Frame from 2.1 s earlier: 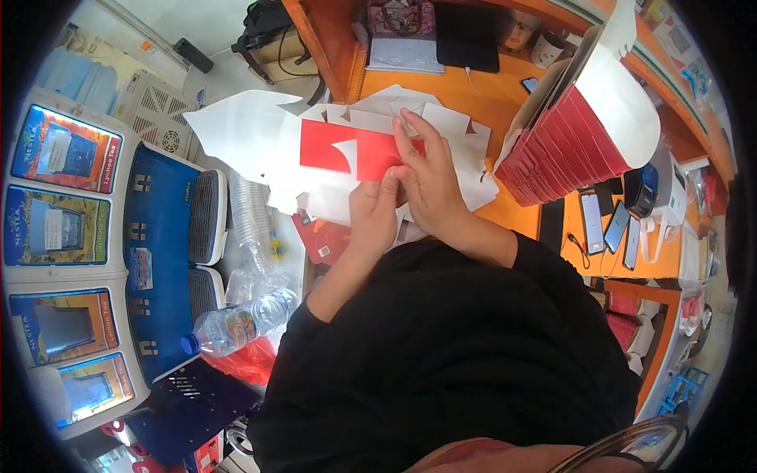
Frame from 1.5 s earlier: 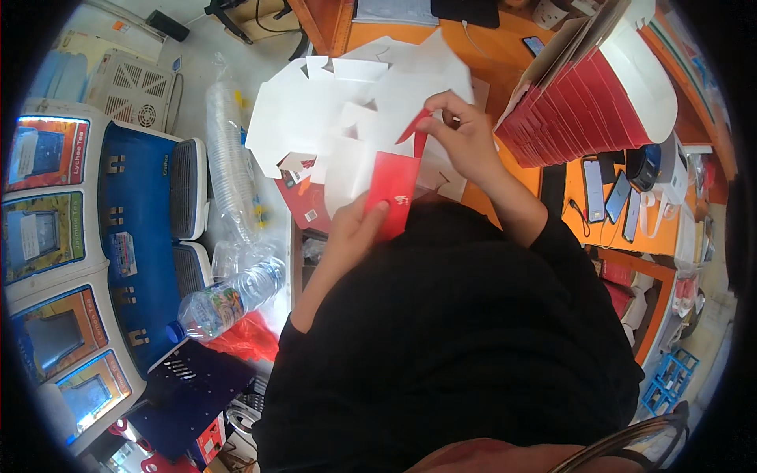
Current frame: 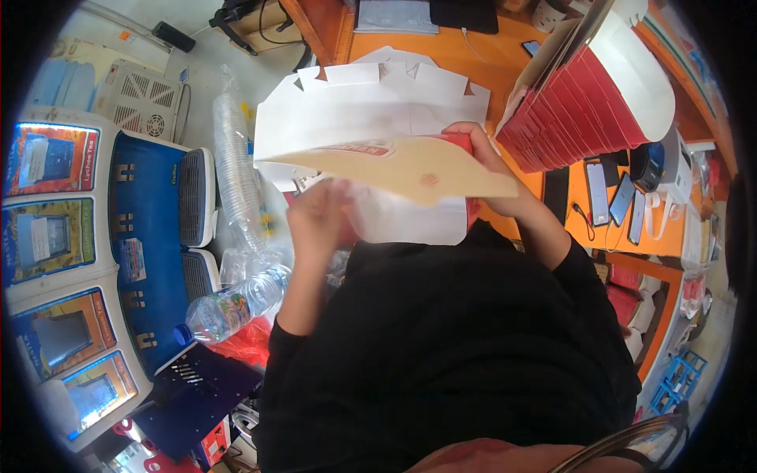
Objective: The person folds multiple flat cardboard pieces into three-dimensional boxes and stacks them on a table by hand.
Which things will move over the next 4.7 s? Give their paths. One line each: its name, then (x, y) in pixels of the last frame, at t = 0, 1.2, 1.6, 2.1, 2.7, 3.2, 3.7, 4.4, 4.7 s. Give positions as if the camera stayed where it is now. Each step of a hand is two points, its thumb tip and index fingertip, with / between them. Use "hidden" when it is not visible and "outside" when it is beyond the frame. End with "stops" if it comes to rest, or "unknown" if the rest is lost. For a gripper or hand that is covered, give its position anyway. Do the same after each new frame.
red and white cardboard food box: (396, 189) (382, 154) (352, 134) hidden hidden (671, 60) (669, 57) (648, 60) (636, 57)
left hand: (334, 186)/(330, 181) (338, 269)/(269, 157) (366, 247)/(259, 151) (449, 228)/(272, 4) (634, 155)/(653, 112) (618, 128)/(618, 112) (615, 129)/(617, 128) (624, 150)/(602, 58) (603, 90)/(593, 62)
right hand: (446, 186)/(447, 131) (445, 115)/(426, 114) (517, 231)/(459, 36) (708, 239)/(660, 24) unknown

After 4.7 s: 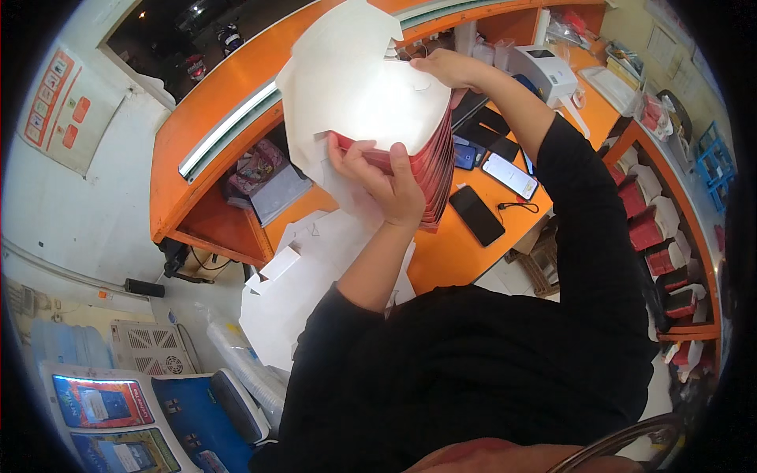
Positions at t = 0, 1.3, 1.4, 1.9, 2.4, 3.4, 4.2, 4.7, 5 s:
red and white cardboard food box: (378, 101) (385, 123) stops
red and white cardboard food box: (307, 278) (314, 286) (314, 290) (307, 306) (306, 304) (281, 319) (340, 326) (338, 330) (332, 334)
left hand: (391, 148)/(369, 138) (325, 341)/(315, 336) (332, 344)/(322, 340) (312, 336)/(312, 334) (313, 326)/(319, 322) (291, 323)/(295, 307) (358, 342)/(365, 334) (364, 339)/(372, 328) (362, 340)/(369, 335)
right hand: (410, 62)/(416, 77) (340, 314)/(333, 307) (336, 322)/(330, 314) (328, 306)/(327, 302) (313, 310)/(314, 309) (337, 332)/(309, 321) (343, 297)/(335, 288) (366, 327)/(360, 326) (362, 330)/(351, 319)

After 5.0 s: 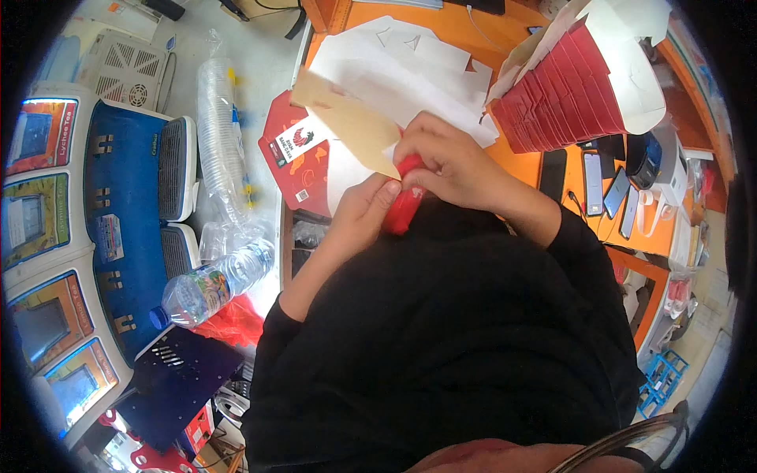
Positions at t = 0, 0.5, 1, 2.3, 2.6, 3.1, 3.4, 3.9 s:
red and white cardboard food box: (367, 154) (368, 150) (396, 175) (399, 134) (377, 89) (537, 22) hidden hidden
left hand: (390, 186)/(396, 185) (283, 130)/(274, 116) (336, 174)/(341, 178) (317, 165)/(316, 130) (366, 223)/(287, 115) (402, 237)/(239, 30) (579, 163)/outside (597, 125)/(620, 105)
right hand: (409, 178)/(410, 155) (437, 153)/(432, 92) (448, 172)/(453, 117) (460, 121)/(456, 96) (488, 106)/(459, 53) (647, 216)/outside unknown

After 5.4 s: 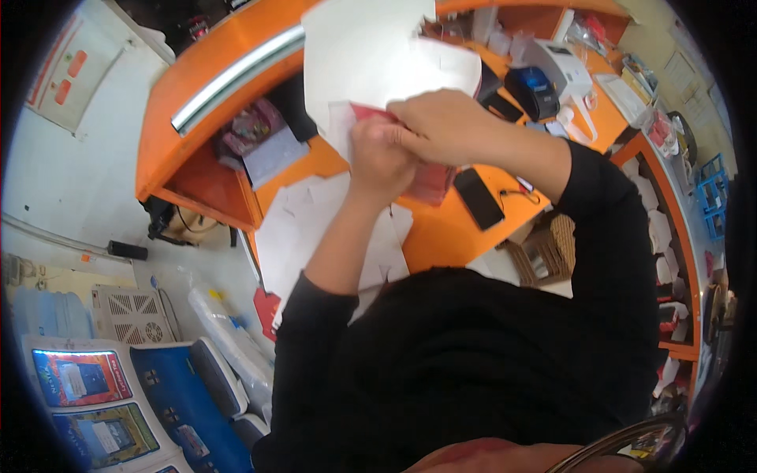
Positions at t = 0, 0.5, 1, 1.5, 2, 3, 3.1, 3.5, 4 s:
red and white cardboard food box: (396, 71) (396, 90) stops
red and white cardboard food box: (310, 236) (310, 236) (317, 242) (320, 251) (300, 287) (304, 299) (311, 281) (276, 301) (277, 290)
left hand: (417, 146)/(421, 143) (414, 213)/(408, 208) (363, 312)/(354, 314) (377, 302)/(371, 299) (356, 297)/(341, 279) (315, 305)/(327, 305) (324, 319)/(334, 317) (252, 309)/(275, 278) (307, 284)/(320, 273)
right hand: (387, 134)/(403, 121) (387, 228)/(376, 211) (357, 287)/(345, 271) (363, 282)/(350, 271) (352, 293)/(357, 292) (322, 276)/(305, 267) (310, 237)/(303, 215) (345, 308)/(305, 296) (326, 286)/(303, 272)

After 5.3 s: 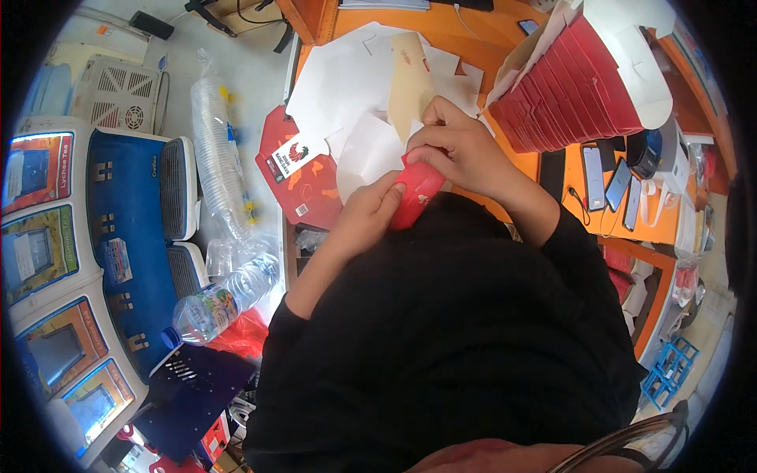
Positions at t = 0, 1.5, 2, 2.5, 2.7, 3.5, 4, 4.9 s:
red and white cardboard food box: (390, 148) (404, 161) (406, 163) (393, 159) (390, 157) (386, 155) (397, 184) (397, 189)
left hand: (399, 185)/(406, 179) (411, 190)/(426, 190) (417, 191)/(425, 200) (417, 193)/(422, 197) (416, 192)/(425, 181) (329, 147)/(319, 121) (330, 179)/(326, 165) (360, 180)/(355, 175)
right hand: (421, 152)/(418, 151) (436, 176)/(431, 172) (441, 187)/(436, 189) (435, 170)/(437, 141) (432, 160)/(428, 124) (440, 159)/(444, 101) (444, 191)/(446, 127) (440, 184)/(440, 137)

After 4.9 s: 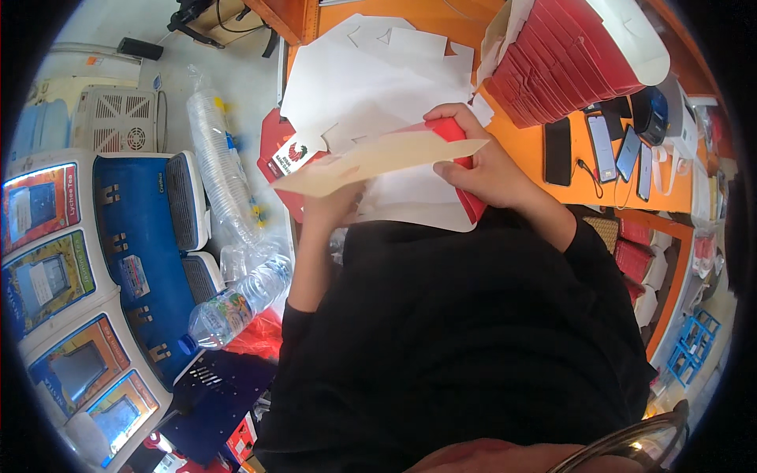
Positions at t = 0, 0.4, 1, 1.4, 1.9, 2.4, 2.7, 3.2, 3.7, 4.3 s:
red and white cardboard food box: (396, 177) (387, 139) (359, 128) (306, 120) (296, 99) (318, 94) (329, 101) (326, 74) (335, 100) (337, 95)
left hand: (360, 172)/(355, 168) (307, 162)/(312, 141) (303, 138)/(294, 126) (327, 134)/(330, 136) (360, 130)/(349, 124) (310, 123)/(288, 101) (309, 123)/(297, 103) (324, 139)/(301, 118) (268, 125)/(288, 90) (344, 131)/(340, 98)
right hand: (437, 167)/(431, 120) (451, 106)/(438, 77) (390, 231)/(366, 211) (400, 214)/(389, 132) (384, 143)/(384, 96) (390, 168)/(375, 156) (399, 183)/(380, 168) (417, 138)/(408, 122) (415, 204)/(396, 194) (378, 145)/(365, 88)

